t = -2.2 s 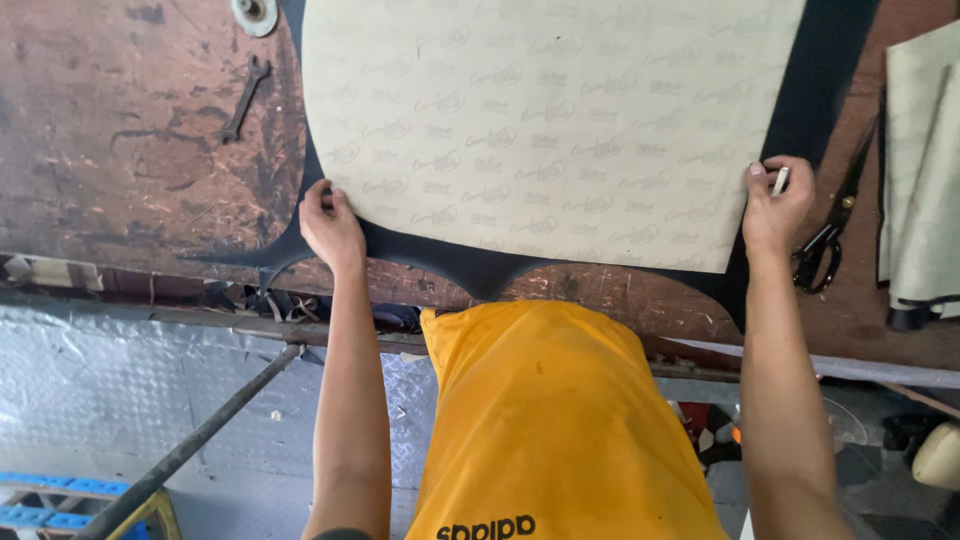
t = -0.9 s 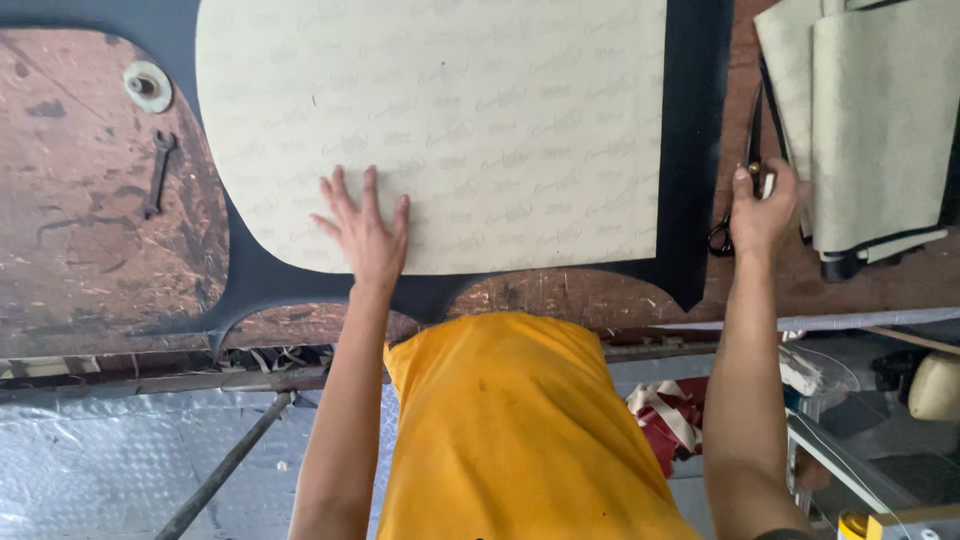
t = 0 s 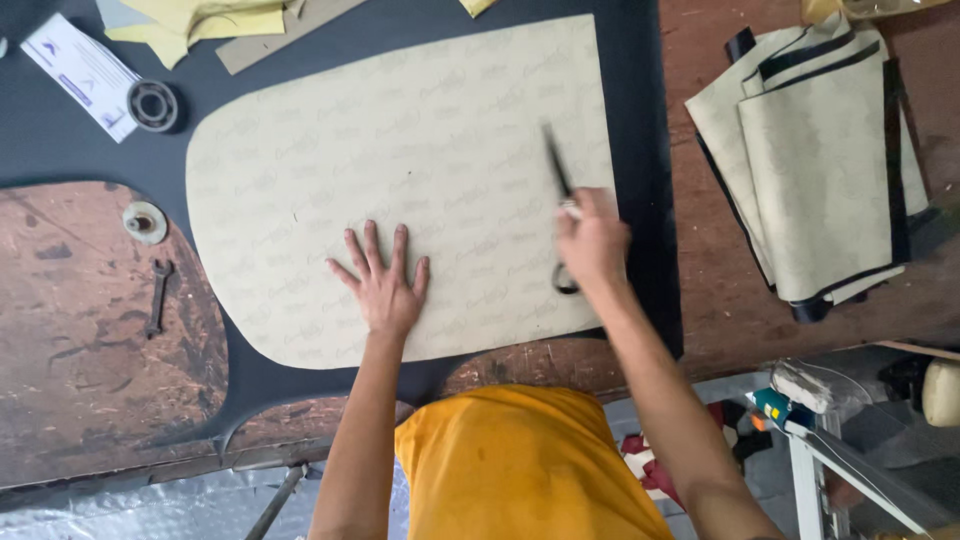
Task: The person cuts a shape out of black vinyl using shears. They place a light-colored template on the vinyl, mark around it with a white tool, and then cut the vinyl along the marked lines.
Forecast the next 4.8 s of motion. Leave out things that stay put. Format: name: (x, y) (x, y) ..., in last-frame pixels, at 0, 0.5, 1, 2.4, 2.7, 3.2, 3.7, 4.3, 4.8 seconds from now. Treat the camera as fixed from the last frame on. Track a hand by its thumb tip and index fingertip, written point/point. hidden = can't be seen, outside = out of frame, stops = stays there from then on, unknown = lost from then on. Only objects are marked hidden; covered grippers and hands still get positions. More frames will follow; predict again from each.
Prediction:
black shears: (567, 207) (467, 216) stops
white marking pencil: (571, 210) (537, 172) (407, 116) (428, 120) stops
small yellow paper pattern: hidden hidden hidden (524, 258) (581, 292) (661, 214) (666, 208) (621, 280) (372, 269)
left hand: (425, 260)/(401, 227) (419, 256)/(397, 220) (417, 249)/(394, 215) (493, 298)/(480, 257) (566, 263)/(541, 207) (631, 147)/(637, 109) (678, 266)/(668, 207) (606, 272)/(590, 242) (350, 273)/(303, 259)
right hand: (564, 212)/(576, 198) (527, 171)/(535, 160) (408, 126)/(404, 111) (540, 327)/(539, 313) (580, 370)/(570, 353) (645, 322)/(643, 304) (674, 306)/(668, 288) (691, 281)/(688, 273) (555, 318)/(552, 281)

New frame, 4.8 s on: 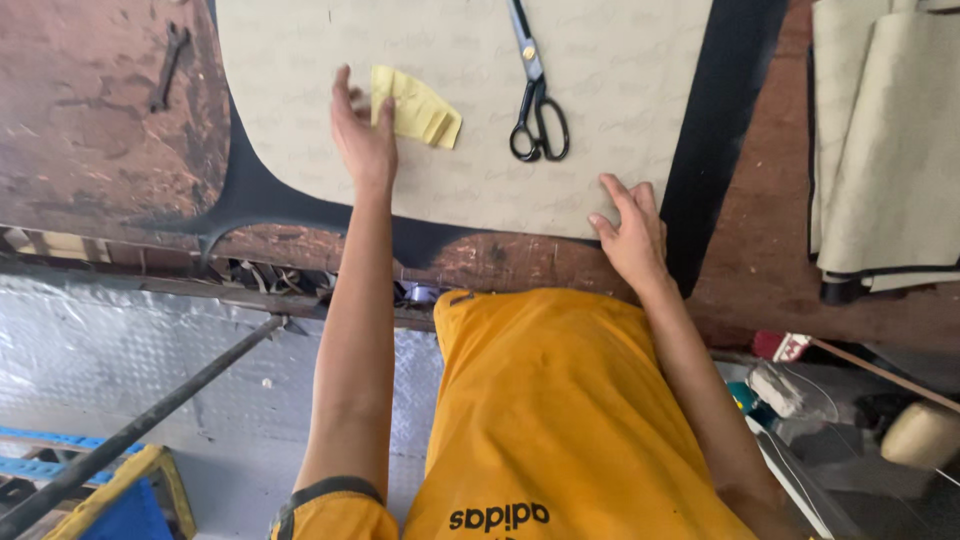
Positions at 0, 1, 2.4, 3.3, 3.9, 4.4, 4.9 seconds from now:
small yellow paper pattern: (415, 108) (390, 118) stops
steel ball bearing: outside outside outside outside outside (302, 124) (302, 124)
small dark wrench: (168, 67) (168, 67) (168, 67) (168, 67) (168, 67) (168, 67) (169, 92)
left hand: (391, 107)/(346, 73) (155, 50)/(129, 27) outside outside outside (246, 93)/(224, 68) (174, 87)/(180, 77)
right hand: (593, 219)/(605, 177) (459, 200)/(459, 174) (486, 192)/(491, 186) (474, 194)/(480, 184) (471, 200)/(476, 191) (469, 214)/(471, 205) (489, 260)/(493, 250)

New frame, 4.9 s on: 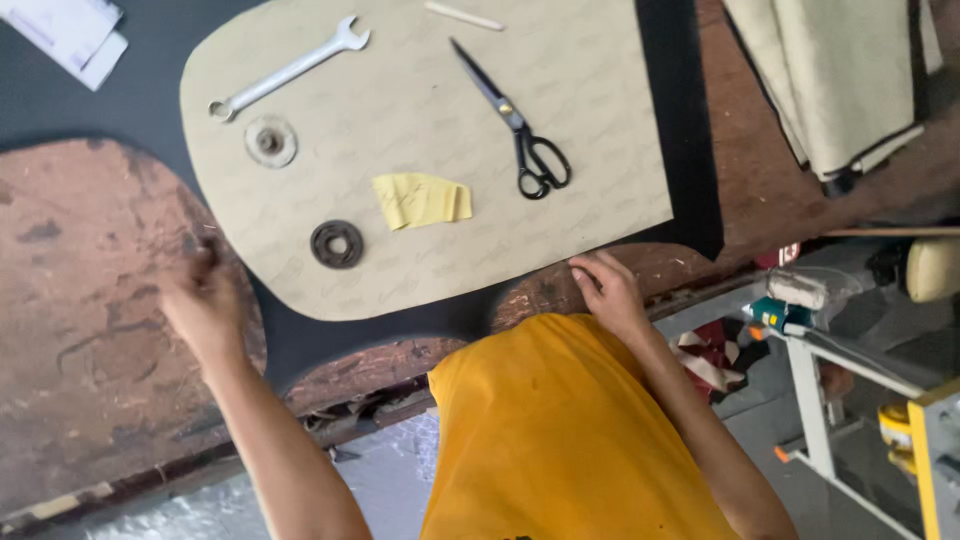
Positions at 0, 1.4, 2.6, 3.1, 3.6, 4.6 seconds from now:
black shears: (516, 125) (512, 93) (508, 119) stops
small dark wrench: (202, 267) (555, 192) (601, 183) stops
flat metal ruler: outside outside outside outside outside (464, 41)
left hand: (212, 259)/(212, 247) (544, 106)/(506, 78) outside outside outside outside
right hand: (576, 270)/(574, 260) (583, 171)/(576, 135) (652, 55)/(648, 22) (651, 63)/(647, 35) (644, 60)/(639, 31) (642, 57)/(637, 32)

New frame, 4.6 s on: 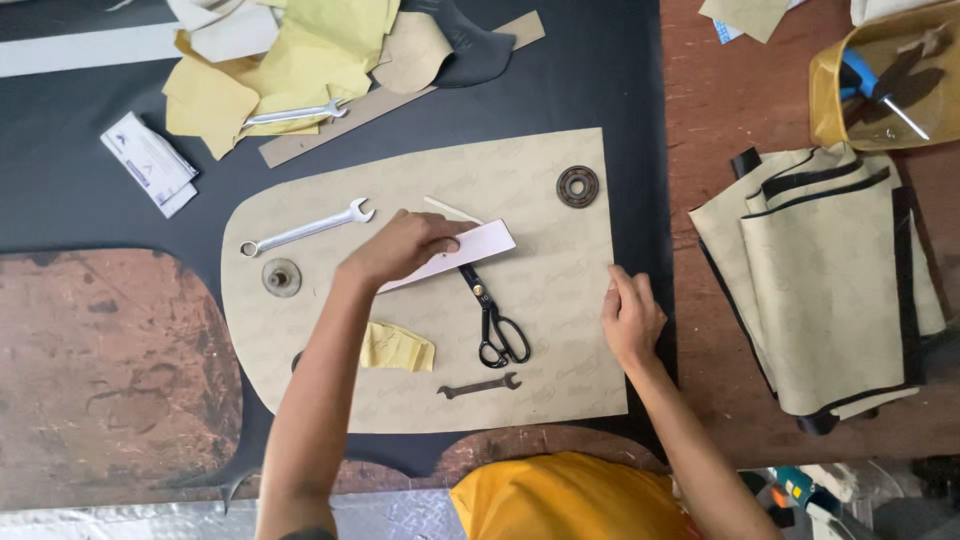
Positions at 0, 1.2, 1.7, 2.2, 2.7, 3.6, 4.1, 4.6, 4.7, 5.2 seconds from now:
black shears: (486, 303) (596, 404) (824, 461) (812, 416) (796, 379) (748, 361) (709, 365) (673, 363) (675, 362) (663, 362)
flat metal ruler: (438, 258) (387, 255) (387, 255) hidden hidden hidden hidden hidden hidden hidden
left hand: (458, 244)/(475, 226) (522, 350)/(530, 333) (673, 474)/(683, 461) (701, 479)/(709, 454) (712, 459)/(706, 429) (710, 438)/(698, 415) (708, 432)/(699, 411) (708, 426)/(699, 405) stops
right hand: (612, 288)/(609, 267) (620, 470)/(619, 440) (898, 508)/(857, 483) (902, 449)/(853, 423) (875, 406)/(831, 387) (801, 389)/(778, 384) (762, 387)/(740, 383) (732, 387)/(706, 386) (727, 386)/(705, 382) (704, 389)/(689, 382)

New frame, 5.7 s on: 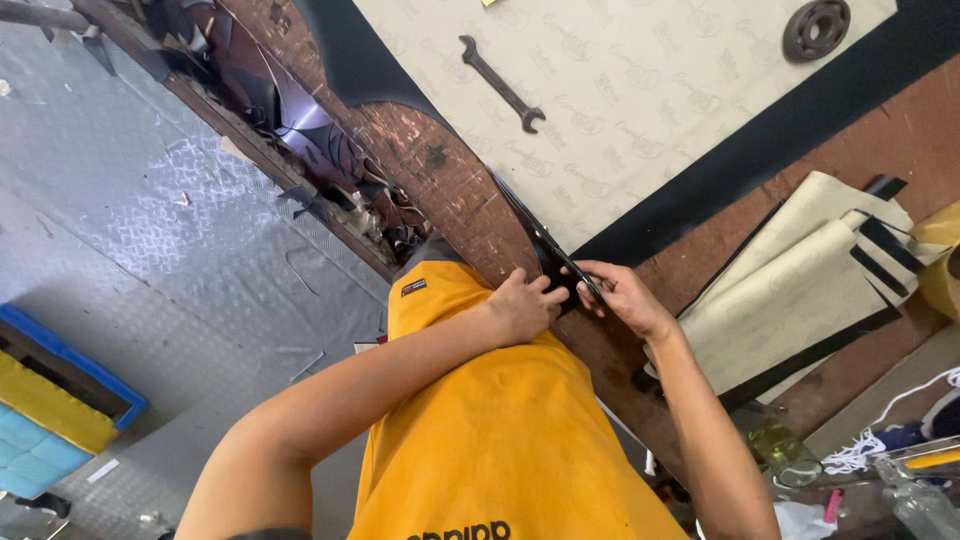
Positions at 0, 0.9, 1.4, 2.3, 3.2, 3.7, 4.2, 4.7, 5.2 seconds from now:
black shears: (555, 249) (556, 251) (537, 230) (535, 232) (532, 224) (524, 215) (517, 208) (501, 178) (500, 183)
left hand: (542, 328)/(548, 319) (467, 130)/(457, 107) (473, 137)/(456, 103) (468, 133)/(451, 99) (449, 108)/(435, 81) (455, 115)/(442, 90) (426, 82)/(415, 53) (423, 64)/(410, 35) (405, 39)/(387, 5)
right hand: (580, 288)/(565, 277) (583, 301)/(563, 290) (564, 277)/(547, 264) (561, 280)/(551, 260) (555, 267)/(543, 254) (556, 258)/(538, 242) (542, 248)/(528, 233) (525, 215)/(516, 206) (530, 225)/(516, 207)

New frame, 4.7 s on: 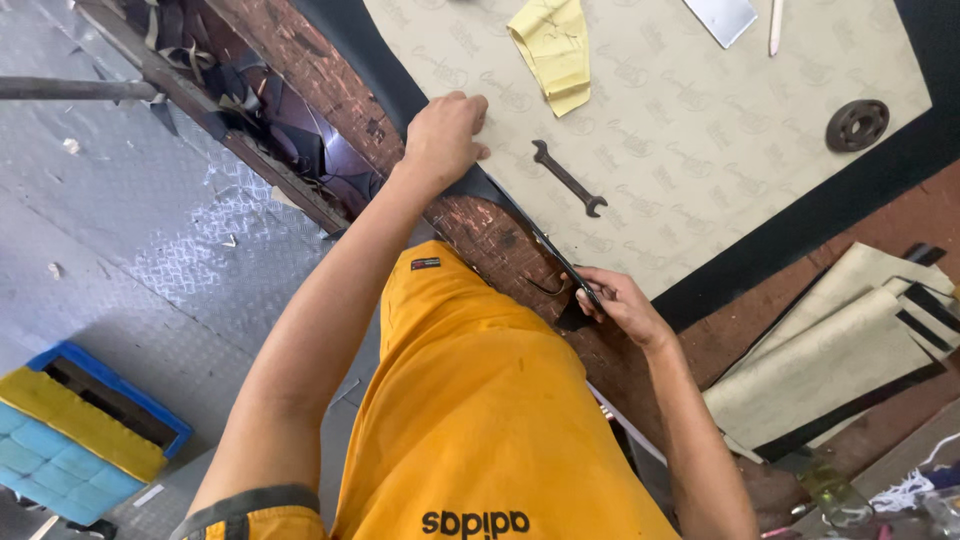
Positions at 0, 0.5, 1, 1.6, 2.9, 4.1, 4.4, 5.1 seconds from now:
black shears: (554, 252) (551, 255) (540, 250) (528, 233) (505, 206) (467, 173) (458, 186) (437, 178)
black vinyl sheet: (813, 222) (813, 222) (813, 222) (813, 222) (813, 222) (420, 123) (409, 117) (396, 120)
left hand: (484, 154)/(473, 129) (471, 135)/(457, 108) (471, 129)/(463, 106) (442, 93)/(434, 57) (417, 71)/(417, 37) (401, 44)/(394, 20) (399, 35)/(395, 10) (397, 38)/(401, 16)
right hand: (579, 291)/(567, 277) (582, 298)/(566, 277) (567, 289)/(552, 269) (550, 277)/(541, 261) (529, 251)/(520, 232) (486, 224)/(478, 202) (477, 231)/(470, 214) (447, 229)/(445, 212)

